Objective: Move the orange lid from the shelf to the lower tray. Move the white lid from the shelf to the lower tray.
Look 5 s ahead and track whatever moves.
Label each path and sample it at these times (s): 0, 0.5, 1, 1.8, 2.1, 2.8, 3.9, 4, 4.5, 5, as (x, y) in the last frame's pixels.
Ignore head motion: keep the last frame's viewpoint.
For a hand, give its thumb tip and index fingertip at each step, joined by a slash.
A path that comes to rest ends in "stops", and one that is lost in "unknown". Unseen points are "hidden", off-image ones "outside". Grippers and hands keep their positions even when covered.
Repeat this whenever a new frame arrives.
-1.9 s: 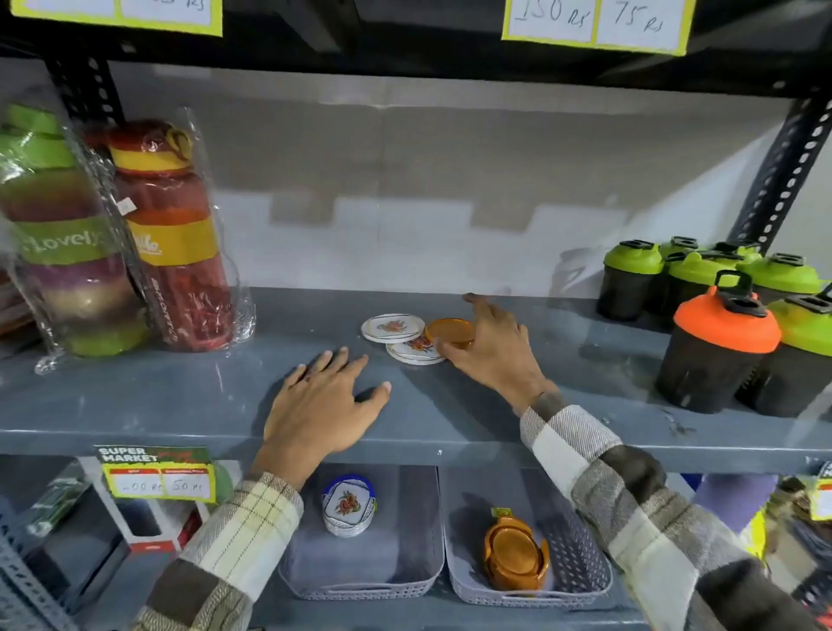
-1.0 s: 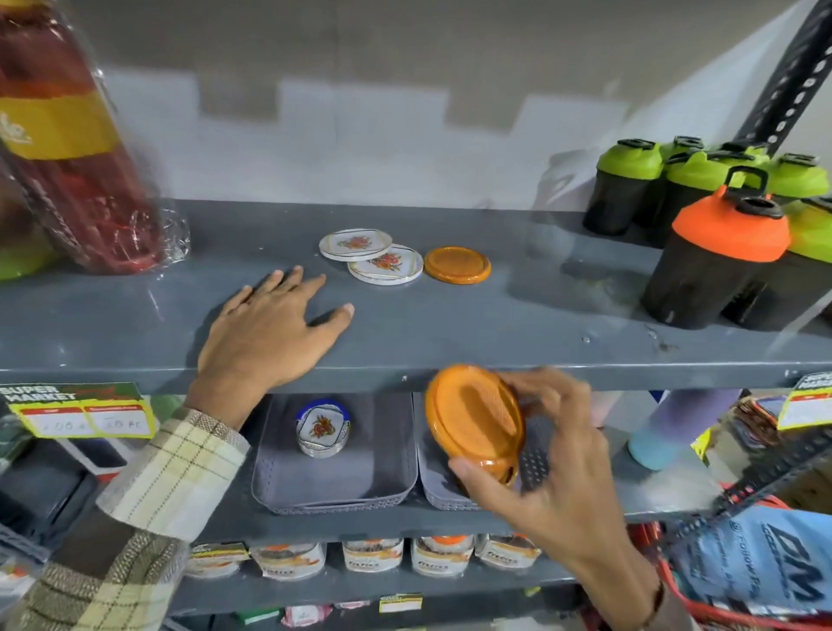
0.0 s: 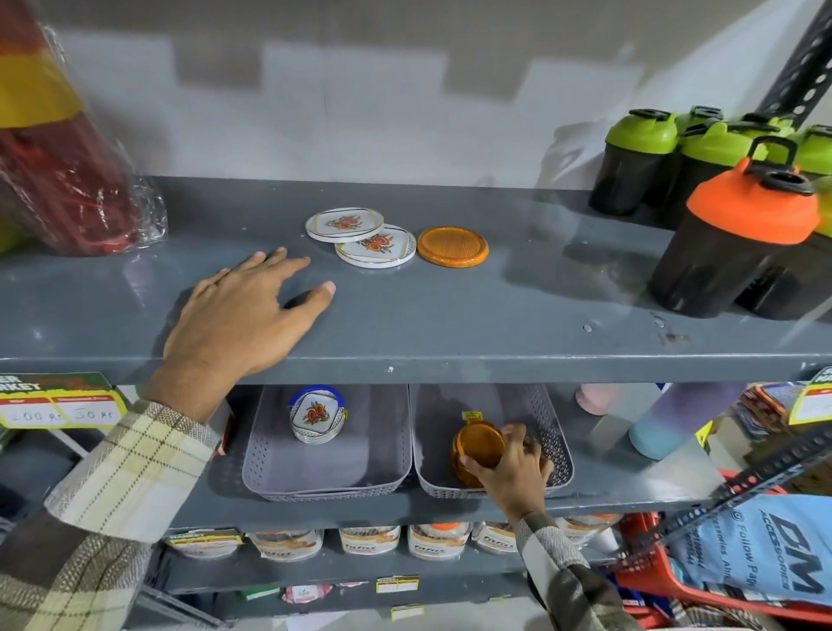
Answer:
white floral lid: (345, 224) (345, 224) (345, 224) (330, 224) (310, 237) (312, 466) (308, 422) (307, 422) (313, 409) (309, 409)
left hand: (329, 281)/(309, 248) (330, 284)/(309, 250) (333, 287)/(307, 249) (297, 279)/(279, 241) (294, 280)/(288, 247) (280, 280)/(279, 248) (278, 278)/(272, 251) stops
right hand: (459, 458)/(499, 436) (458, 466)/(497, 432) (389, 441)/(414, 388) (304, 233)/(350, 174) (280, 265)/(349, 191) (293, 514)/(334, 442) (292, 456)/(322, 400) (291, 458)/(322, 393) (309, 439)/(329, 391) (300, 428)/(325, 376)

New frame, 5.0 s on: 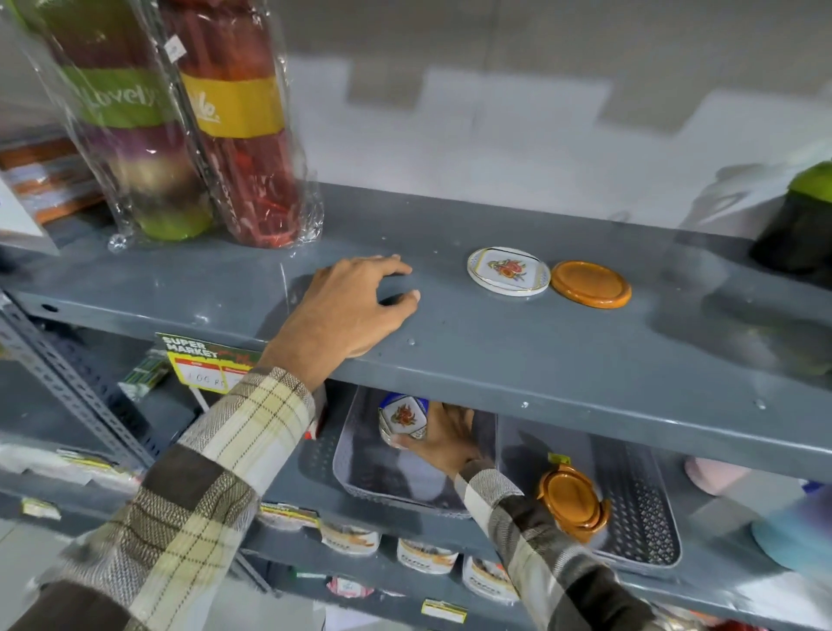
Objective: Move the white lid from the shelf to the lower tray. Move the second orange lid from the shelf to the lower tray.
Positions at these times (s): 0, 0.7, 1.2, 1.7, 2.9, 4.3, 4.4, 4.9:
orange round lid: (590, 282) (590, 282) (590, 282) (592, 285) (568, 492) (569, 500) stops
right hand: (394, 434)/(423, 388) (453, 483)/(509, 384) (556, 271)/(618, 221) (557, 285)/(615, 237) (544, 507)/(580, 475) (537, 535)/(569, 458) (521, 557)/(531, 460) (479, 237)/(501, 180)

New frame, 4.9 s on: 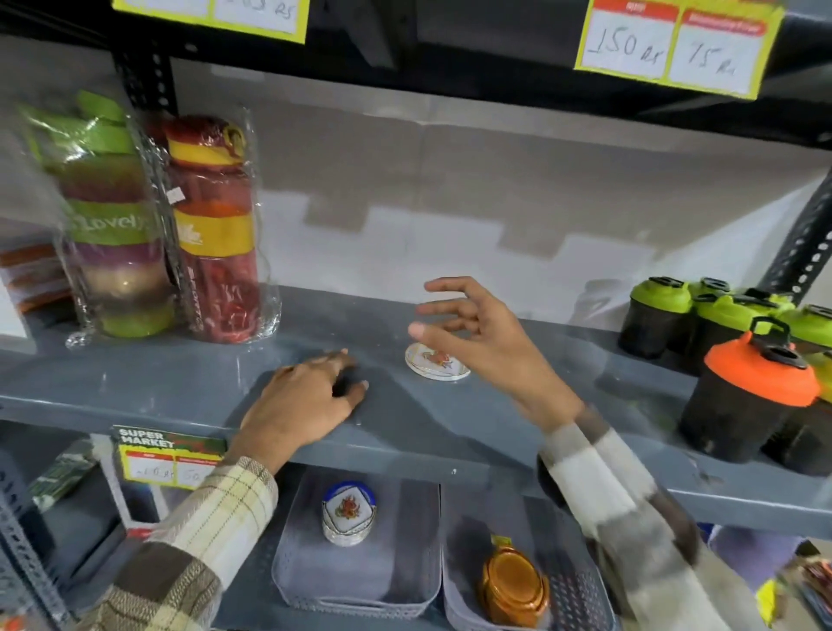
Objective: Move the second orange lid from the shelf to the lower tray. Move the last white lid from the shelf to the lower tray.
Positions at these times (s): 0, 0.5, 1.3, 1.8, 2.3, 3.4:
white floral lid: (437, 360) (432, 355) (356, 564) (351, 510) (341, 516) (348, 517)
left hand: (367, 377)/(357, 351) (365, 378)/(357, 352) (346, 390)/(342, 401) (327, 530)/(348, 513) (328, 559)/(333, 477) (338, 546)/(336, 499)
right hand: (409, 336)/(424, 295) (405, 368)/(441, 325) (326, 617)/(359, 523) (325, 543)/(355, 504) (318, 545)/(353, 489) (351, 554)/(370, 494)

